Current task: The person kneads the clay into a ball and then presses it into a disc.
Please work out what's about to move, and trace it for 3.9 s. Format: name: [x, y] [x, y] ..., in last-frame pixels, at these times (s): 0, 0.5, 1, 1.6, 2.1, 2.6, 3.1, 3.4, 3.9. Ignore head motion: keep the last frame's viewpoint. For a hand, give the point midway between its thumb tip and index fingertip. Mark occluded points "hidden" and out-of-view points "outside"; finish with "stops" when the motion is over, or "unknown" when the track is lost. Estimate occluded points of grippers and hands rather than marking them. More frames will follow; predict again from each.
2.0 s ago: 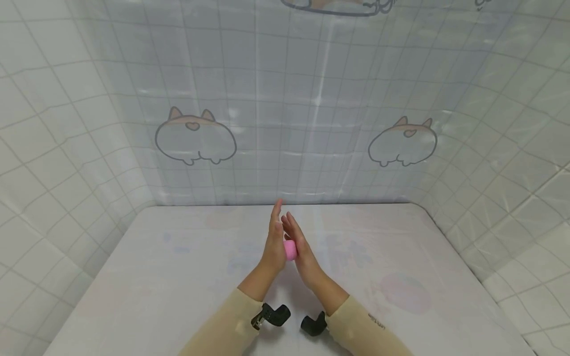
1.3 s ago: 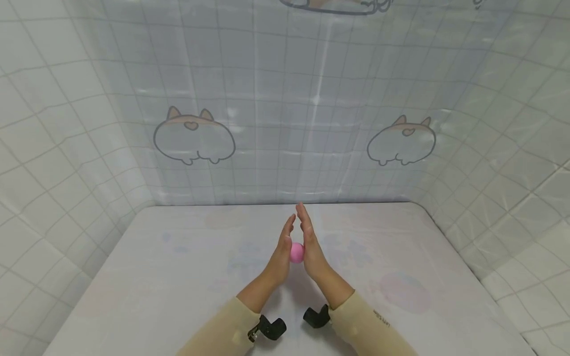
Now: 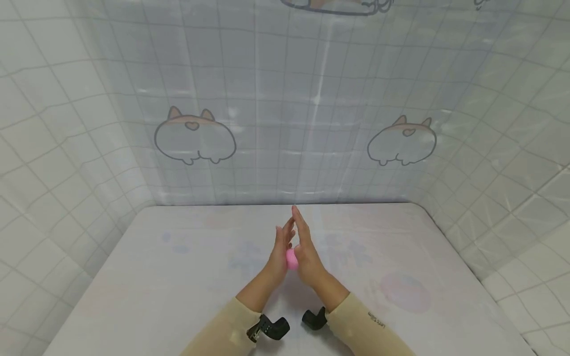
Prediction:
left hand: [278, 221] [280, 225] [278, 217] [286, 226] [276, 224] [264, 216] [279, 226] [277, 225] [270, 219]
right hand: [288, 228] [293, 213] [286, 223] [297, 217] [290, 219] [282, 231] [291, 219] [291, 216] [286, 224]

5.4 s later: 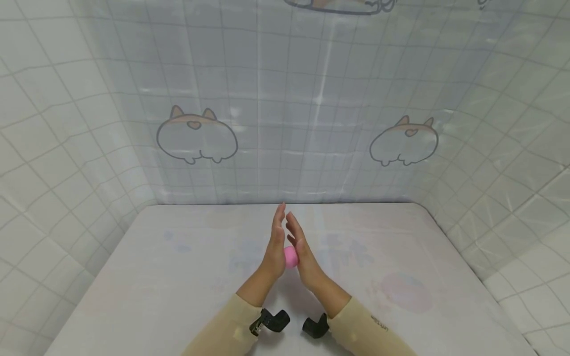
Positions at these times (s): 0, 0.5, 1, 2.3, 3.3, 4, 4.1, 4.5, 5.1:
pink clay ball: [290, 257] [298, 256] [294, 254] [295, 263] [280, 258] [286, 257] [289, 257] [287, 261] [275, 262]
left hand: [275, 215] [285, 225] [278, 220] [286, 233] [261, 215] [274, 225] [278, 227] [275, 231] [260, 220]
right hand: [287, 226] [297, 215] [289, 214] [301, 217] [276, 227] [287, 220] [291, 217] [289, 216] [275, 232]

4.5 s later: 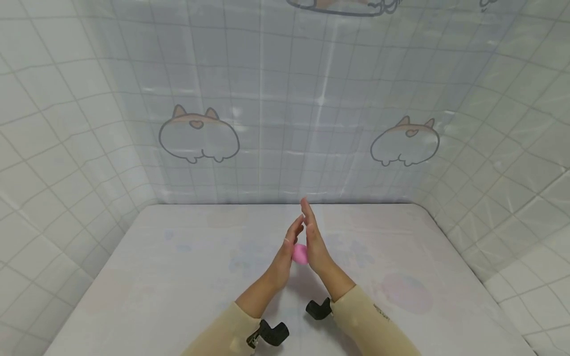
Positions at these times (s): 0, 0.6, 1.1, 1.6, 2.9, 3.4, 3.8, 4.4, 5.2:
pink clay ball: [300, 254] [289, 256] [287, 251] [291, 247] [292, 250] [292, 253] [288, 250] [286, 243] [290, 244]
left hand: [287, 226] [272, 216] [276, 216] [282, 218] [283, 223] [280, 222] [274, 211] [274, 209] [278, 213]
right hand: [299, 212] [287, 227] [289, 220] [291, 207] unknown

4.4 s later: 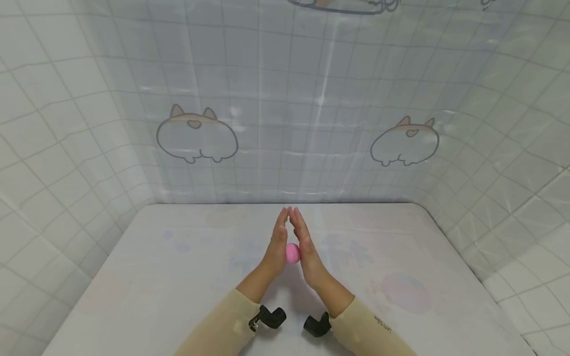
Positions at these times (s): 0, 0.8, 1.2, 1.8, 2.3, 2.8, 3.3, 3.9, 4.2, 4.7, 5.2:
left hand: [278, 217] [284, 222] [271, 212] [283, 223] [288, 228] [276, 220] [279, 218] [289, 230] [284, 226] [272, 214] [283, 223]
right hand: [293, 222] [294, 216] [285, 227] [295, 222] [300, 213] [288, 225] [292, 234] [300, 217] [296, 217] [287, 228] [295, 224]

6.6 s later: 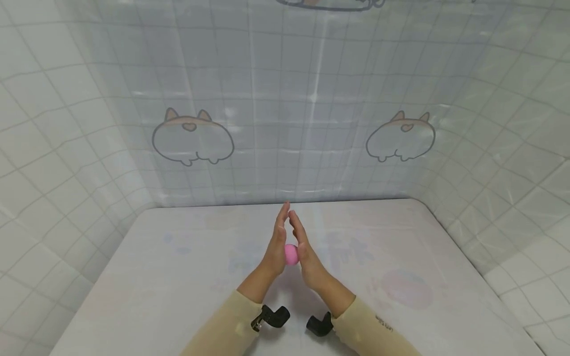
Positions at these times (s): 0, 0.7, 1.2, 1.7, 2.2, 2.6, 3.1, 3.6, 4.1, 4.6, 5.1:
right hand: [290, 228] [295, 215] [292, 226] [295, 219] [288, 225] [287, 231] [298, 216] [298, 211] [284, 224] [288, 226] [292, 216]

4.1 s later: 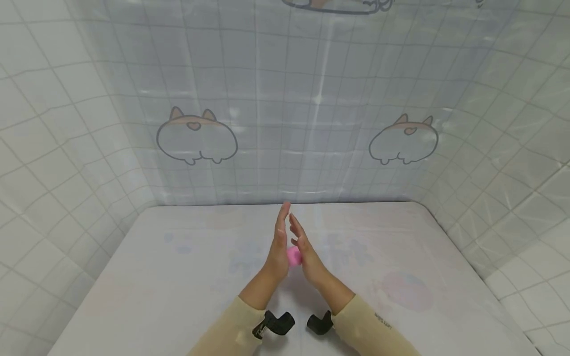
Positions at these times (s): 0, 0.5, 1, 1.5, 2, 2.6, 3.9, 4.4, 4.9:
left hand: [277, 216] [279, 220] [285, 228] [271, 221] [283, 227] [280, 224] [292, 227] [281, 218] [272, 210]
right hand: [288, 224] [292, 227] [296, 216] [282, 229] [297, 222] [290, 218] [303, 212] [294, 212] [283, 223]

